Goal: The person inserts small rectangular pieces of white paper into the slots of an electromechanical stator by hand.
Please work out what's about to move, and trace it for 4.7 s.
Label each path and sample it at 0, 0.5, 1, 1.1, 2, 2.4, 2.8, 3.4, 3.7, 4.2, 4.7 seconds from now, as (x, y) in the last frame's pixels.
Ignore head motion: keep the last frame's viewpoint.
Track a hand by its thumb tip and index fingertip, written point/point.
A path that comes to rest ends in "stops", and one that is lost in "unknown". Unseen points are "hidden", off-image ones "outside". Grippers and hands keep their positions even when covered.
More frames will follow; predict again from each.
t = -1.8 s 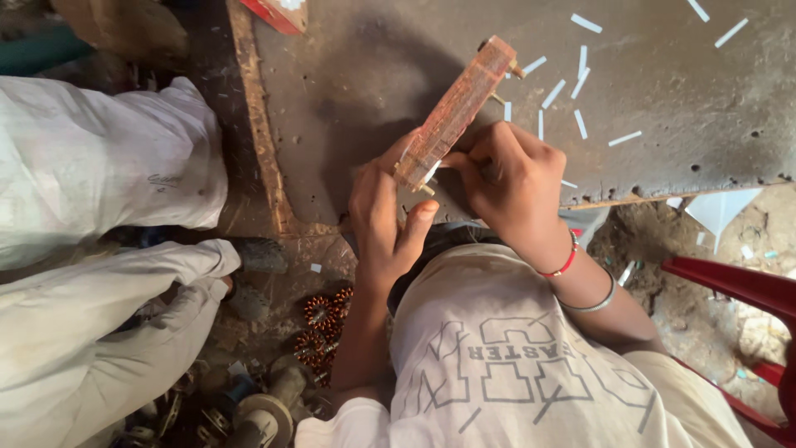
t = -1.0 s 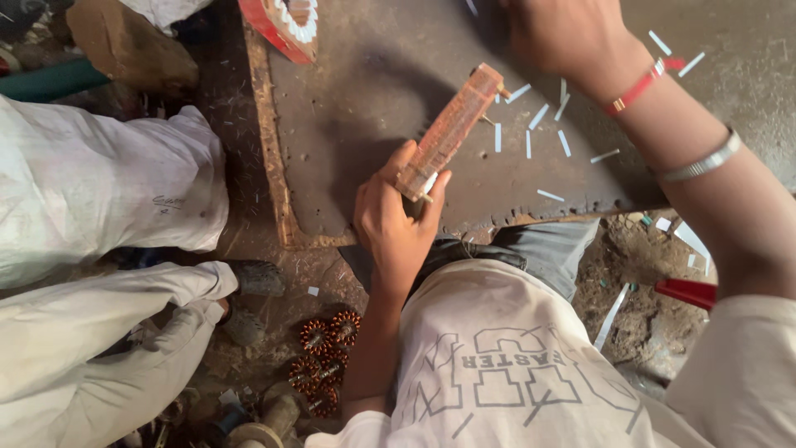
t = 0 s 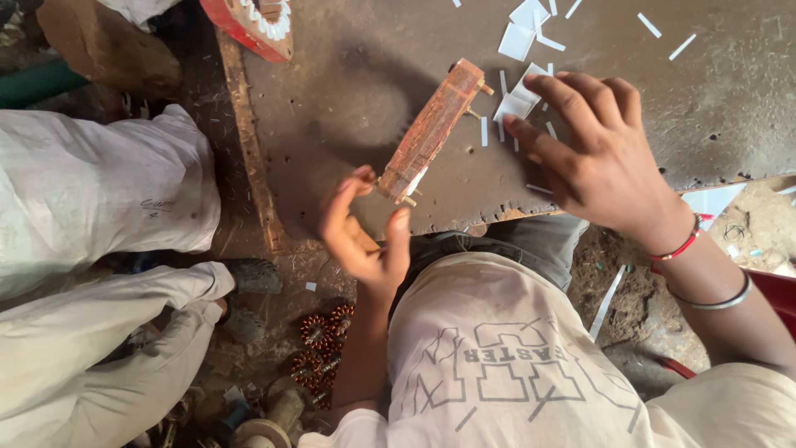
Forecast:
reddish laminated stator: (430, 131) (430, 131) (430, 131) (430, 131) (430, 131) (430, 131) (430, 131) (446, 126) stops
small white paper piece: (511, 112) (498, 194) (508, 205) (503, 210) (487, 236) (452, 180) (444, 165) (432, 175) hidden hidden hidden
left hand: (401, 205)/(351, 184) (431, 240)/(429, 239) (494, 231)/(496, 209) (487, 226)/(493, 208) (487, 245)/(475, 235) (417, 231)/(408, 219) (401, 216)/(383, 140) (417, 213)/(420, 145) (428, 210)/(415, 137) (445, 199)/(407, 139) (427, 200)/(394, 145)
right hand: (528, 169)/(503, 131) (516, 225)/(504, 208) (526, 216)/(514, 211) (517, 216)/(518, 205) (502, 247)/(493, 236) (463, 191)/(470, 171) (452, 168)/(459, 162) (438, 177)/(468, 165) (444, 160)/(487, 157) (450, 161)/(480, 161) (524, 139)/(527, 107)

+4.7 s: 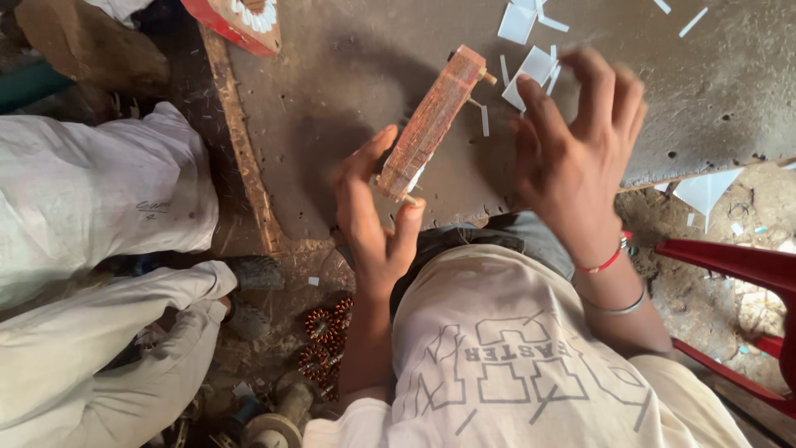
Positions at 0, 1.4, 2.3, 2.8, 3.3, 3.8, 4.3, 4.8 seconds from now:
small white paper piece: (520, 91) (478, 211) hidden hidden hidden hidden hidden hidden
small white paper piece: (539, 65) (539, 65) (539, 65) (539, 65) (548, 66) (480, 227) (487, 221) (473, 198)
left hand: (417, 197)/(380, 140) (469, 233)/(467, 215) (390, 207)/(402, 111) (391, 207)/(405, 113) (397, 213)/(396, 124) (438, 245)/(434, 232) (478, 223)/(480, 210) (452, 237)/(441, 224)
right hand: (516, 128)/(518, 95) (489, 219)/(493, 200) (453, 151)/(449, 146) (447, 142)/(485, 141) (527, 121)/(535, 88) (507, 228)/(491, 219) (511, 216)/(504, 208) (482, 205)/(488, 192)

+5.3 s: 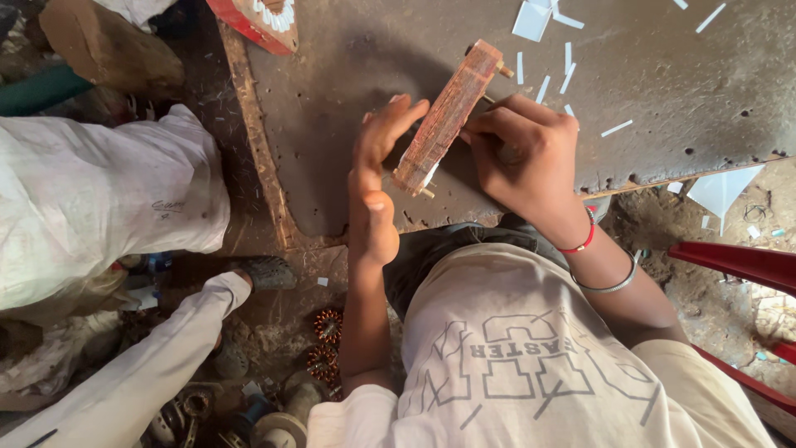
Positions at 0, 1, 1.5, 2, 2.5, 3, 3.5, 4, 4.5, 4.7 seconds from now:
small white paper piece: (531, 21) (530, 24) (504, 206) (497, 213) (497, 229) (497, 230) (471, 127) hidden hidden hidden
left hand: (373, 199)/(399, 103) (388, 198)/(406, 102) (459, 243)/(454, 231) (485, 216)/(482, 202) (483, 226)/(476, 214) (500, 244)/(489, 228) (389, 195)/(385, 190) (422, 96)/(436, 83) (425, 105)/(440, 90) (428, 111)/(441, 95)
right hand: (477, 136)/(472, 132) (544, 77)/(529, 43) (523, 218)/(512, 209) (521, 209)/(516, 201) (516, 230)/(497, 218) (519, 234)/(513, 226) (496, 135)/(486, 128) (473, 136)/(476, 127) (511, 96)/(514, 90) (552, 75)/(536, 37)

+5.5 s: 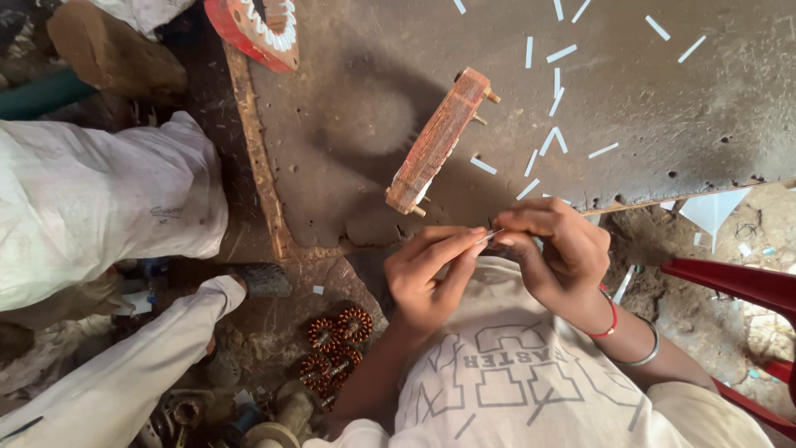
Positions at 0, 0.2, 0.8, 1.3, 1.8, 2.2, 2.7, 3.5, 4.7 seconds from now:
small white paper piece: (494, 234) (491, 241) (491, 208) (453, 172) hidden hidden hidden hidden hidden
small white paper piece: hidden hidden hidden hidden hidden hidden hidden (511, 194) (481, 232)
left hand: (473, 242)/(475, 230) (476, 244)/(483, 228) (419, 230)/(390, 207) (397, 153)/(399, 139) (374, 153)/(398, 114) (371, 153)/(400, 114) (409, 140)/(414, 162) (371, 235)/(356, 224) (473, 237)/(463, 227)
right hand: (509, 230)/(509, 222) (505, 241)/(503, 234) (498, 219)/(511, 201) (467, 183)/(474, 174) (458, 170)/(452, 166) (442, 174)/(467, 160) (551, 94)/(541, 93) (522, 227)/(517, 203) (486, 247)/(491, 227)

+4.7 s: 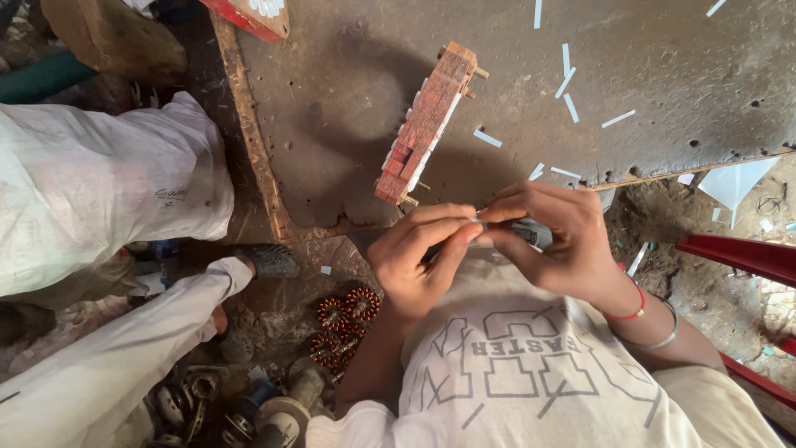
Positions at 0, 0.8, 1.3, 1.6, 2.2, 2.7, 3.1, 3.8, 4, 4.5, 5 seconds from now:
small white paper piece: (479, 220) (432, 166) hidden hidden hidden hidden hidden hidden hidden hidden hidden
small white paper piece: hidden hidden hidden hidden (496, 213) (492, 209) (483, 225) (437, 154) (432, 164) hidden hidden
left hand: (470, 226)/(460, 216) (401, 204)/(394, 143) (430, 166)/(396, 146) (430, 167)/(396, 147) (397, 250)/(397, 252) (474, 220)/(471, 205) (486, 239)/(476, 224) (388, 216)/(376, 148) (406, 205)/(392, 139) (433, 188)/(394, 137) (433, 159)/(384, 130)
right hand: (485, 236)/(490, 215) (433, 176)/(461, 154) (509, 138)/(498, 127) outside (513, 225)/(506, 212) (502, 209)/(504, 194) (506, 225)/(496, 215) (450, 159)/(447, 151) (445, 162)/(445, 155) (437, 155)/(466, 148) unknown

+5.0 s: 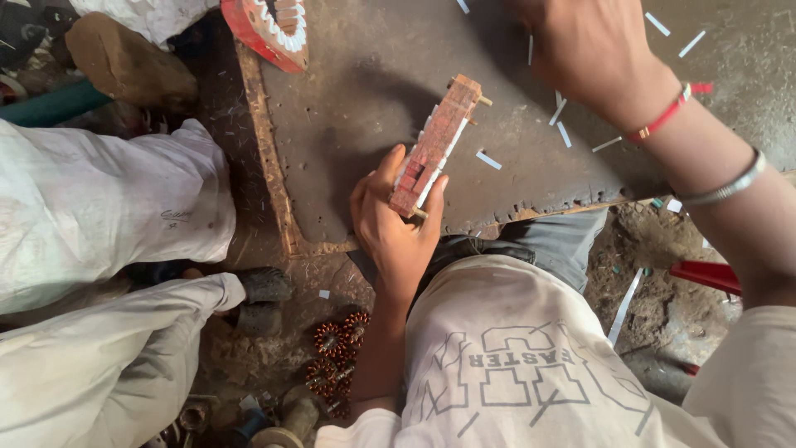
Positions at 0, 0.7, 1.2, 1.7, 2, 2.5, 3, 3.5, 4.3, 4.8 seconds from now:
small white paper piece: hidden (520, 130) (489, 237) (478, 228) (455, 175) (454, 168) (450, 170) hidden hidden hidden
small white paper piece: hidden hidden hidden hidden hidden hidden hidden hidden (531, 137) (471, 247)
left hand: (442, 179)/(396, 152) (397, 248)/(384, 236) (475, 234)/(479, 217) (469, 241)/(464, 229) (379, 265)/(371, 219) (395, 239)/(409, 146) (408, 232)/(408, 143) (458, 201)/(401, 148) (398, 246)/(392, 234) (461, 247)/(461, 238)

